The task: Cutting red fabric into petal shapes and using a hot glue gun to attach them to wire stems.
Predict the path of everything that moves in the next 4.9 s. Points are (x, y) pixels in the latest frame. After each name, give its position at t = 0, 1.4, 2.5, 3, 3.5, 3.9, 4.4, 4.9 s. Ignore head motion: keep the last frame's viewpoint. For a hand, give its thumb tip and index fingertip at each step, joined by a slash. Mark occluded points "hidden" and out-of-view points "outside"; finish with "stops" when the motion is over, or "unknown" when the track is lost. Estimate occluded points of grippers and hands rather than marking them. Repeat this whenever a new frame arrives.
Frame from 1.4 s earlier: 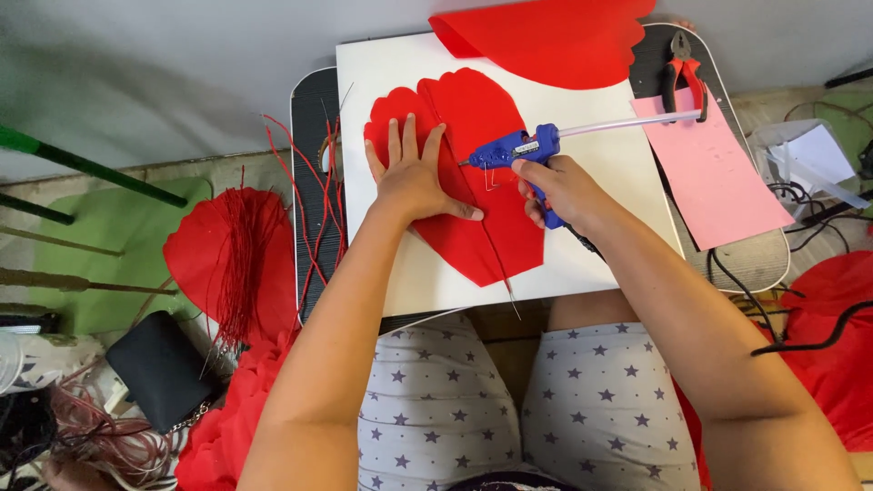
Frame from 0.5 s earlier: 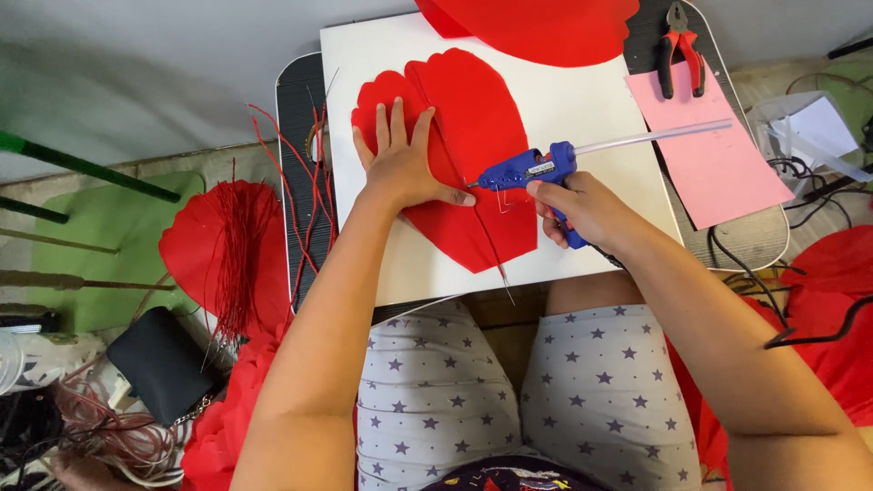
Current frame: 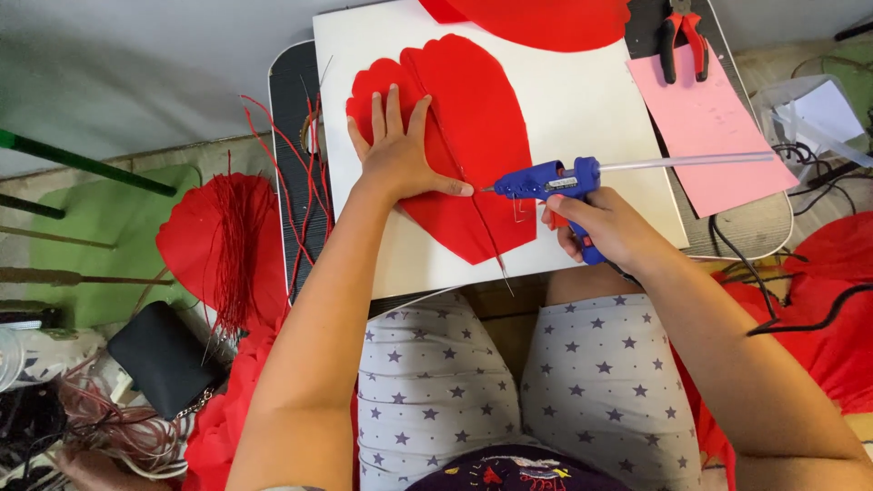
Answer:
blue hot glue gun: (559, 181) (567, 217) (575, 262) (680, 167) (684, 161) stops
right hand: (553, 200)/(553, 227) (562, 237)/(575, 266) (569, 286)/(574, 275) (666, 191)/(710, 179) (557, 265)/(555, 258) (504, 283)/(506, 269) (509, 292)/(506, 269) (508, 277)/(509, 263)

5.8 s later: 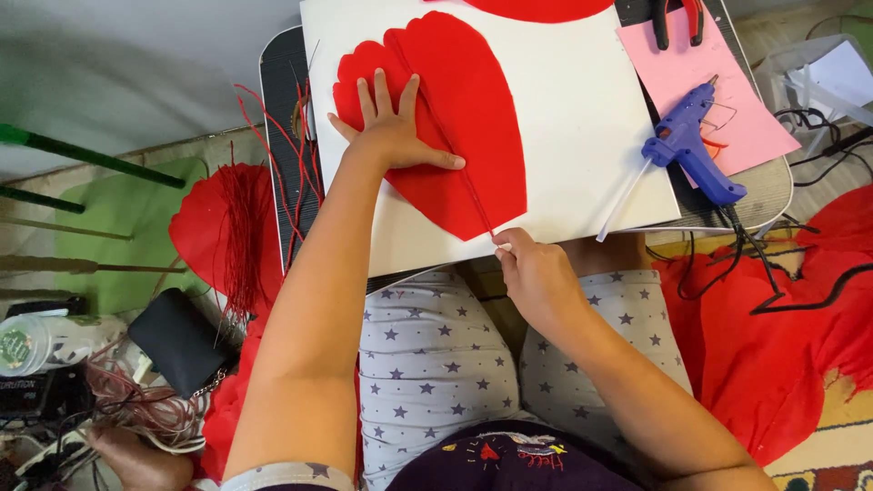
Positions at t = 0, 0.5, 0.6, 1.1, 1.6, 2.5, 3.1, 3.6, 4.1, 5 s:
left hand: (459, 167)/(411, 81) (459, 167)/(413, 81) (458, 168)/(412, 80) (458, 169)/(432, 113) (454, 163)/(428, 112) (453, 164)/(418, 112) (444, 150)/(420, 113) (441, 140)/(420, 114) stops
right hand: (503, 254)/(502, 242) (508, 238)/(516, 227) (497, 233)/(500, 222) (494, 232)/(482, 211) (490, 229)/(482, 213) (396, 52)/(409, 46) (396, 51)/(408, 47) (387, 39)/(403, 40) (392, 65)/(401, 53) (412, 76)/(426, 65)

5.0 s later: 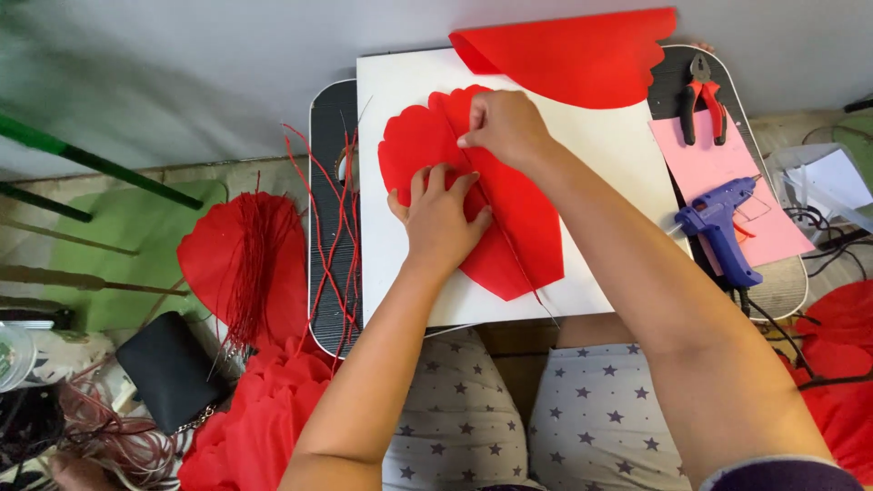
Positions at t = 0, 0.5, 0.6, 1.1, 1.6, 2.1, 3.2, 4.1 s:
bent red wire stem: (311, 199) (311, 199) (311, 199) (311, 199) (311, 199) (311, 199) (311, 199) (253, 204)
left hand: (487, 212)/(471, 180) (476, 199)/(474, 178) (472, 198)/(478, 179) (441, 197)/(434, 139) (491, 226)/(486, 163) (502, 232)/(491, 159) (283, 237)/(274, 234) (256, 213)/(265, 217)
right hand: (466, 145)/(481, 139) (519, 199)/(521, 196) (527, 255)/(528, 243) (546, 288)/(536, 275) (543, 300)/(531, 282) (538, 301)/(526, 281) (660, 293)/(680, 294) (639, 285)/(652, 288)

